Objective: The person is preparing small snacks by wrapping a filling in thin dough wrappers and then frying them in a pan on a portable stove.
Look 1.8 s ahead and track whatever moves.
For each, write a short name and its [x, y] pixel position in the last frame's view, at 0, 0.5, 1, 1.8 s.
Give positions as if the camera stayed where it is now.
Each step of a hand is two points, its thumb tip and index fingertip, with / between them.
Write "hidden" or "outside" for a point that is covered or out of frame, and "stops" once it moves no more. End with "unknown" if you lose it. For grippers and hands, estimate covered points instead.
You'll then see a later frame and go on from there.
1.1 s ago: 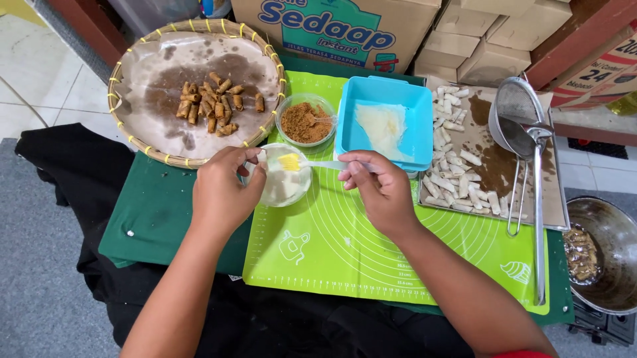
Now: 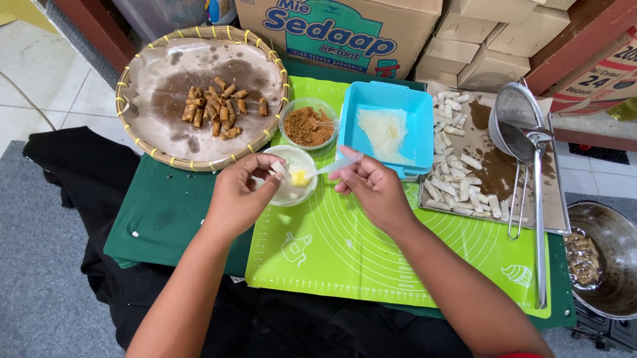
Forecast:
small basting brush with yellow bristles: [320, 171] [343, 168] stops
small raw dough roll: [278, 168] [352, 186] [398, 191] [391, 188]
left hand: [273, 181]/[279, 168] [351, 192]/[354, 178] [400, 197]/[396, 184] [390, 198]/[387, 186]
right hand: [345, 175]/[342, 150] [377, 181]/[376, 145] [412, 197]/[405, 179] [400, 190]/[398, 185]

